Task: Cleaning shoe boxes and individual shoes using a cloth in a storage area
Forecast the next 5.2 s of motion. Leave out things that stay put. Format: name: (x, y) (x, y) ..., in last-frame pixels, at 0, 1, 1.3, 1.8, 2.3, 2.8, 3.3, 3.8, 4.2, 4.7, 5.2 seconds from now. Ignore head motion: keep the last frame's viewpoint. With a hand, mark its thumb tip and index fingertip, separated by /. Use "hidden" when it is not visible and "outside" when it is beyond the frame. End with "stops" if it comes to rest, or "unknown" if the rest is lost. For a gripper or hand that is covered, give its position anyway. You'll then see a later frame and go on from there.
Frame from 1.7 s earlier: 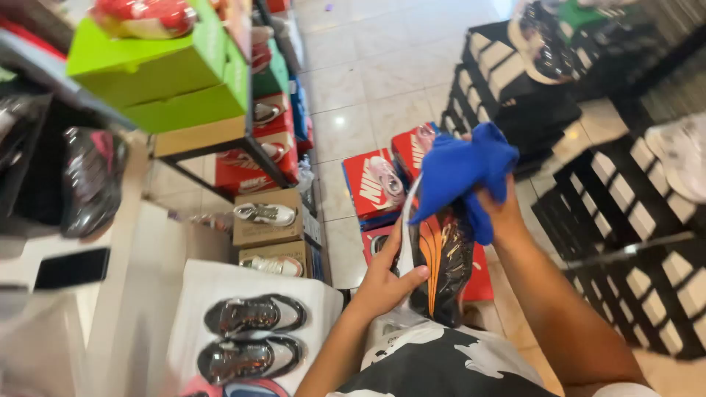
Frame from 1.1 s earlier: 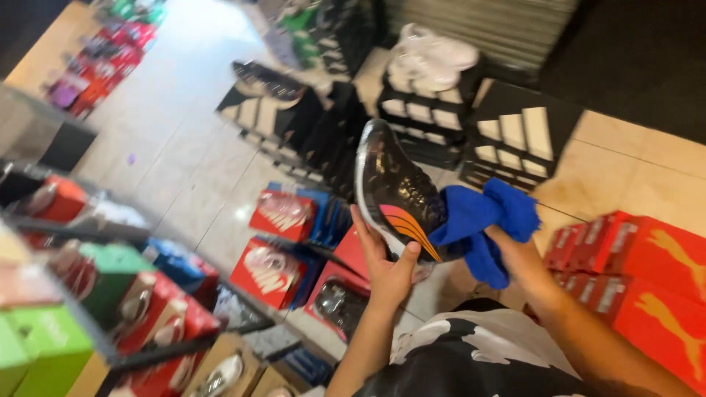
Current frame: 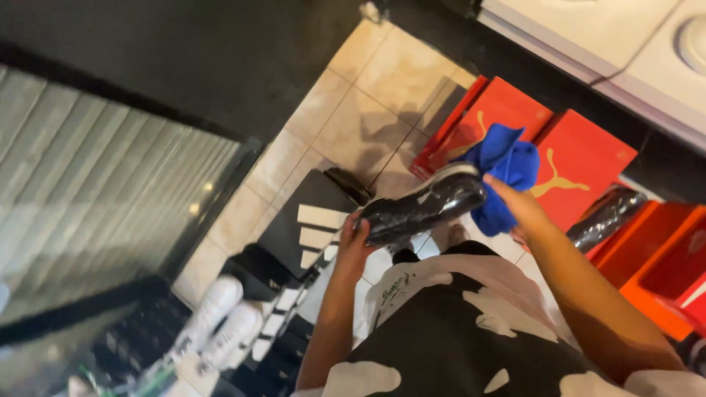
plastic-wrapped black shoe with orange stripe: (424, 207) (495, 134) (499, 129) (499, 129) (499, 129) (499, 129) hidden hidden hidden hidden hidden
blue cleaning cloth: (504, 173) (532, 216) (521, 209) (477, 193) (445, 244) (466, 347) outside outside (414, 395) outside outside
red Puma shoe box with white logo: outside outside outside outside outside outside outside outside (415, 394) (417, 384) (418, 388)
left hand: (363, 220)/(364, 213) (459, 158)/(450, 156) (462, 161)/(451, 152) (465, 182)/(458, 173) (430, 264)/(424, 254) (471, 356)/(463, 347) (478, 384)/(474, 375) (455, 382)/(450, 394) (447, 371)/(456, 390) (448, 374)/(454, 386) (447, 381)/outside
right hand: (476, 177)/(497, 177) (523, 205)/(538, 213) (505, 196)/(523, 205) (449, 201)/(466, 193) (454, 237)/(440, 223) (469, 354)/(453, 344) outside outside (437, 387)/outside outside outside

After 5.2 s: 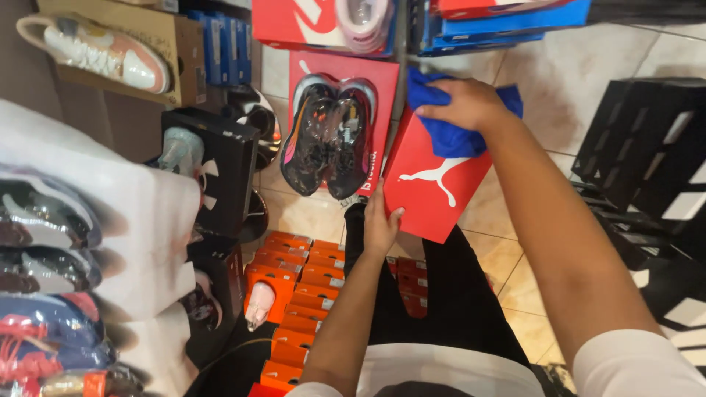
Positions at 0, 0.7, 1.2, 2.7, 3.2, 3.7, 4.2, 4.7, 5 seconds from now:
blue cleaning cloth: (458, 119) (468, 145) (455, 194) (429, 225) (412, 225) (398, 254) (398, 189) (395, 215) (406, 152)
left hand: (403, 206)/(381, 175) (387, 197)/(386, 178) (386, 198)/(386, 179) (389, 196)/(387, 172) (393, 198)/(389, 175) (388, 253)/(384, 249) (398, 150)/(391, 146) (391, 172)/(387, 179) (412, 93)/(406, 101)
right hand: (416, 109)/(426, 86) (430, 162)/(440, 132) (430, 192)/(493, 177) (435, 212)/(420, 202) (397, 232)/(403, 218) (452, 228)/(450, 229) (448, 188)/(488, 153) stops

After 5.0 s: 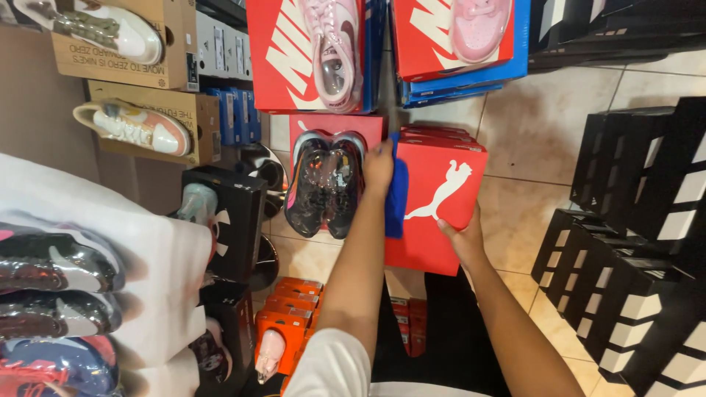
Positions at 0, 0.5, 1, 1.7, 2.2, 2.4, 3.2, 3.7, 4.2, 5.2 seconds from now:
blue cleaning cloth: (395, 190) (386, 265) (530, 203) (516, 241) (513, 242) (501, 242) (485, 215) (338, 257) (391, 247) (503, 394)
red Puma shoe box with white logo: (434, 206) (436, 206) (462, 218) (470, 213) (460, 210) (467, 208) (472, 217) (438, 203) (436, 199) outside
left hand: (394, 138)/(391, 145) (379, 231)/(383, 232) (538, 188)/(538, 167) (556, 263)/(559, 241) (554, 256)/(560, 230) (522, 260)/(541, 246) (496, 211)/(501, 188) (321, 240)/(329, 246) (397, 229)/(386, 208) (572, 375)/(551, 366)
right hand: (434, 221)/(468, 190) (437, 221)/(473, 185) (542, 278)/(538, 251) (560, 247)/(542, 227) (556, 239)/(538, 222) (559, 238)/(540, 218) (547, 259)/(541, 235) (385, 214)/(422, 186) (450, 234)/(467, 224) outside

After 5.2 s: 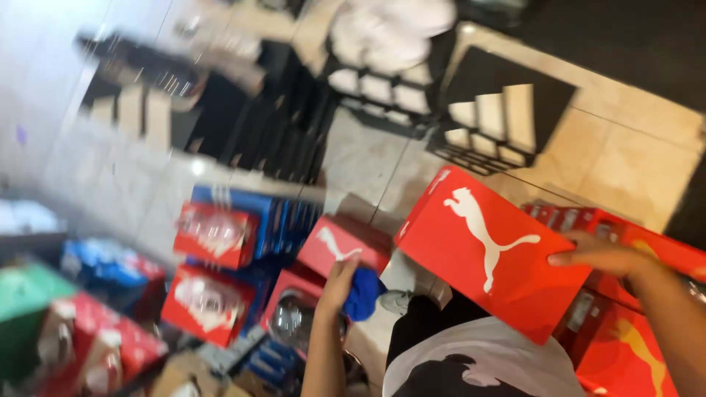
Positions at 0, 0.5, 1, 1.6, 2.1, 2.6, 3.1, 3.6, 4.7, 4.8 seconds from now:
blue cleaning cloth: (363, 293) (545, 202) (621, 149) (555, 196) (527, 211) (531, 202) (615, 143) (500, 234) (378, 228) (416, 225)
red Puma shoe box with white logo: (493, 254) (686, 186) outside (608, 183) (584, 196) (587, 195) (595, 193) stops
red Puma shoe box with white logo: (342, 247) (342, 247) (342, 247) (342, 247) (342, 247) (342, 247) (342, 247) (342, 247) (386, 259) (399, 253)
left hand: (357, 255)/(365, 258) (590, 176)/(576, 170) (663, 121)/(640, 128) (567, 183)/(560, 181) (542, 201)/(531, 197) (541, 192)/(531, 184) (615, 111)/(610, 118) (475, 213)/(475, 216) (353, 312)/(360, 305) (351, 311)/(350, 307)
right hand: (552, 260)/(538, 254) outside/(704, 160) outside (651, 195)/(642, 201) (619, 207)/(628, 201) (606, 208)/(617, 203) (619, 141)/(621, 131) (501, 225)/(495, 211) (362, 221)/(368, 216) (400, 210)/(397, 200)

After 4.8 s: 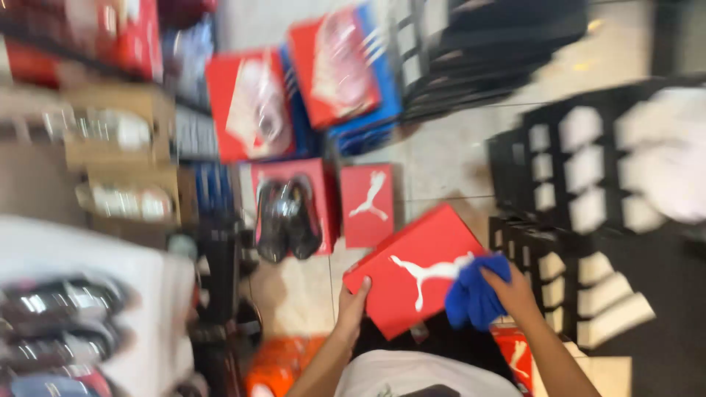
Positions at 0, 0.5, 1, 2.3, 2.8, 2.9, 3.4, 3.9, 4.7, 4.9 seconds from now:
blue cleaning cloth: (478, 291) outside outside outside outside outside outside outside outside outside
red Puma shoe box with white logo: (417, 271) (555, 296) (590, 297) (575, 320) (582, 319) (586, 319) (596, 315) (603, 317) (585, 308) (578, 305)
left hand: (367, 278)/(361, 267) (640, 307)/(590, 271) (631, 274)/(600, 264) (647, 274)/(625, 254) (654, 274)/(630, 255) (659, 274)/(633, 256) (682, 277)/(651, 257) (676, 278)/(652, 255) (658, 276)/(638, 254) (654, 276)/(636, 255)
right hand: (485, 270)/(487, 258) outside outside outside outside outside (675, 360)/(702, 334) (651, 349)/(680, 325) (696, 302)/outside (662, 344)/(703, 331)

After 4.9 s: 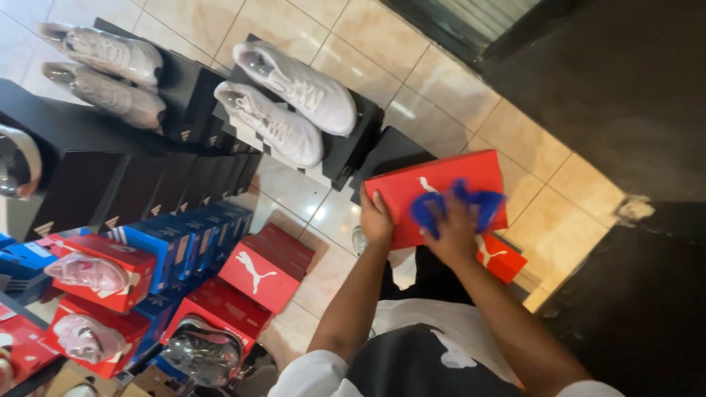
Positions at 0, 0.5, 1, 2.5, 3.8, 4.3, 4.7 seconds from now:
blue cleaning cloth: (456, 211) (505, 171) (526, 196) (496, 167) (418, 257) (374, 224) (396, 136)
left hand: (374, 192)/(362, 183) (381, 187)/(362, 183) (395, 224)/(377, 190) (416, 196)/(393, 179) (396, 247)/(411, 240) (379, 225)/(380, 227) (402, 129)/(400, 132)
right hand: (423, 230)/(428, 201) (476, 170)/(487, 161) (524, 183)/(531, 179) (481, 160)/(491, 159) (432, 184)/(431, 127) (426, 188)/(427, 132) (423, 187)/(425, 131)

